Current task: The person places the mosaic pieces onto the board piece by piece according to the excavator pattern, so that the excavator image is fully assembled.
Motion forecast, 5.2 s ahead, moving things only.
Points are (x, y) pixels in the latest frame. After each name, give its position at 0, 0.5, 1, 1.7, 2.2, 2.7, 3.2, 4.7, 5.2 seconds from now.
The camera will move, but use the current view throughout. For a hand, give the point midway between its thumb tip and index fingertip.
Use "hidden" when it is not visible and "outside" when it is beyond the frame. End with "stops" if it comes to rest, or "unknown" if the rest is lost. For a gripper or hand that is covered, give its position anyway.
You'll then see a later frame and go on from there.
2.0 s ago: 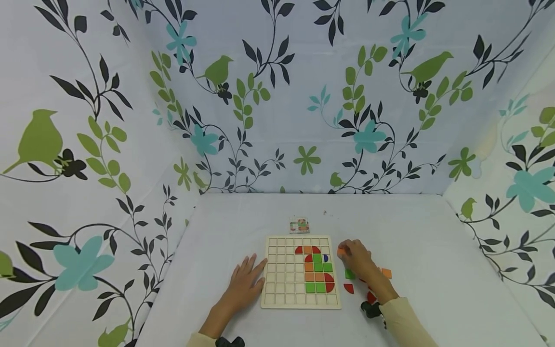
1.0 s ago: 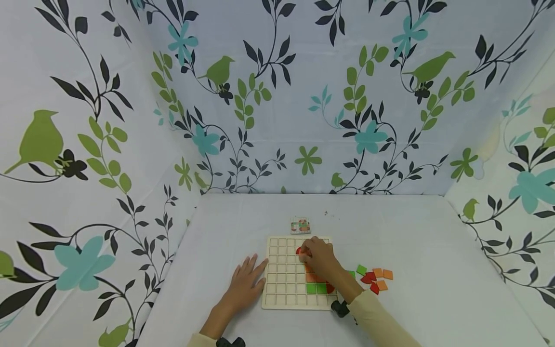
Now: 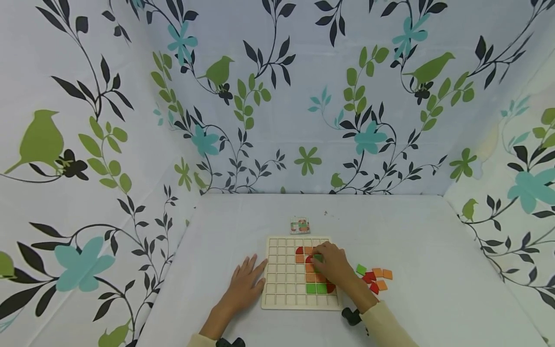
green square tile: (361, 270) (361, 271) (356, 264) (346, 257) (320, 257) (300, 267) stops
right hand: (308, 257) (354, 269) (352, 266) (340, 257) (314, 255) (294, 268) (295, 269) (364, 271) (356, 271)

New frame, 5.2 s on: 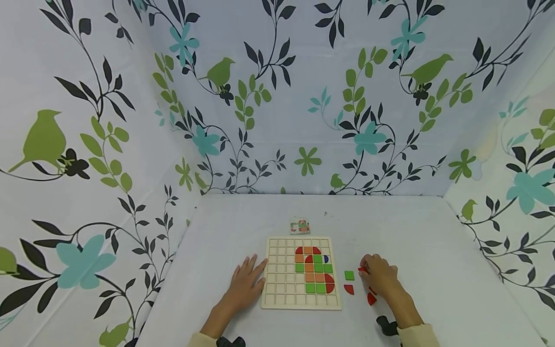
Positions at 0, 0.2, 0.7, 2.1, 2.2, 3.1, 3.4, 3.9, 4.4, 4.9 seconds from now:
red quarter-circle tile: (362, 270) (359, 265) (360, 264) (318, 262) (326, 260) (344, 258) (330, 258) (300, 274) stops
right hand: (356, 271) (353, 268) (353, 267) (313, 262) (320, 259) (339, 260) (323, 258) (295, 274) (295, 278) (292, 279)

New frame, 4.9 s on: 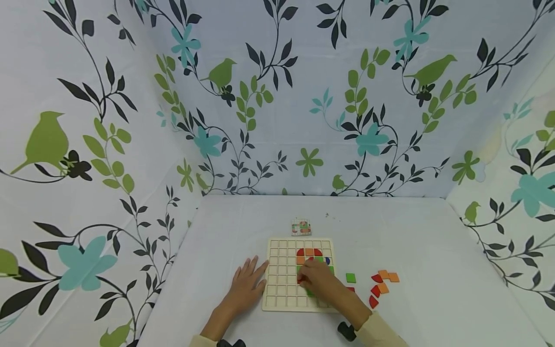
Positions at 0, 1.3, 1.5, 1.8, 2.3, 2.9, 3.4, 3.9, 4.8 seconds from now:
red quarter-circle tile: (352, 289) (352, 289) (352, 289) (352, 289) (349, 291) (344, 286) (328, 274) (301, 292) (301, 289)
right hand: (294, 281) (296, 279) (315, 275) (353, 283) (343, 292) (338, 288) (320, 277) (295, 296) (295, 290)

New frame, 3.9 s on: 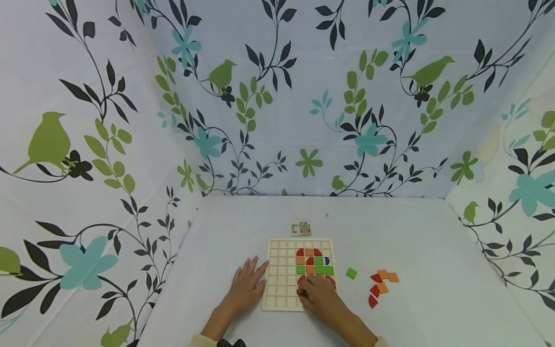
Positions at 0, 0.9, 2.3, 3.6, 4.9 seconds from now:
green square tile: (351, 273) (351, 273) (352, 271) (293, 259) (291, 259)
right hand: (294, 295) (295, 290) (345, 270) (286, 259) (284, 261)

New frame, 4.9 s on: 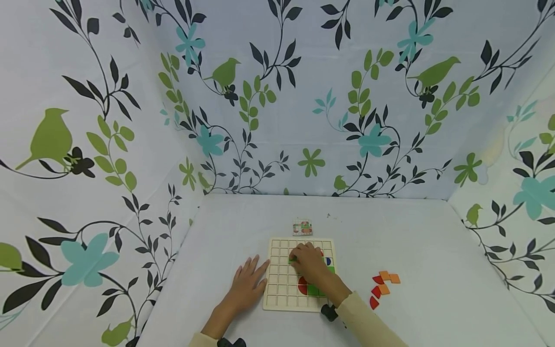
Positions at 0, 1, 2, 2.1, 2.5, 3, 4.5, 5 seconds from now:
orange square tile: (395, 278) (393, 276) (383, 260) (376, 257) (341, 245) (294, 252) (283, 260) (283, 260)
right hand: (286, 261) (383, 273) (377, 260) (371, 257) (336, 245) (287, 251) (278, 261) (284, 263)

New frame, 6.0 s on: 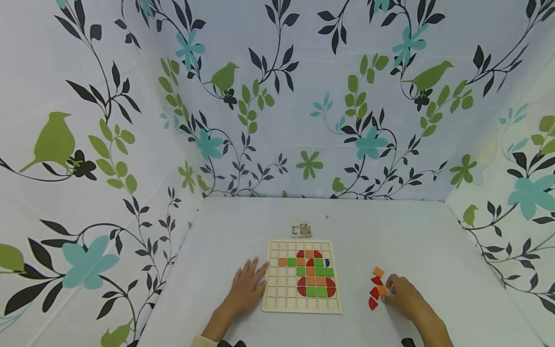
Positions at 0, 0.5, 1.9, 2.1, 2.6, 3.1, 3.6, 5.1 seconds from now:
red quarter-circle tile: (375, 293) (368, 291) (351, 287) (348, 282) (317, 253) (278, 259) (273, 262) (274, 262)
right hand: (378, 291) (361, 294) (345, 290) (342, 284) (312, 253) (274, 260) (269, 264) (359, 264)

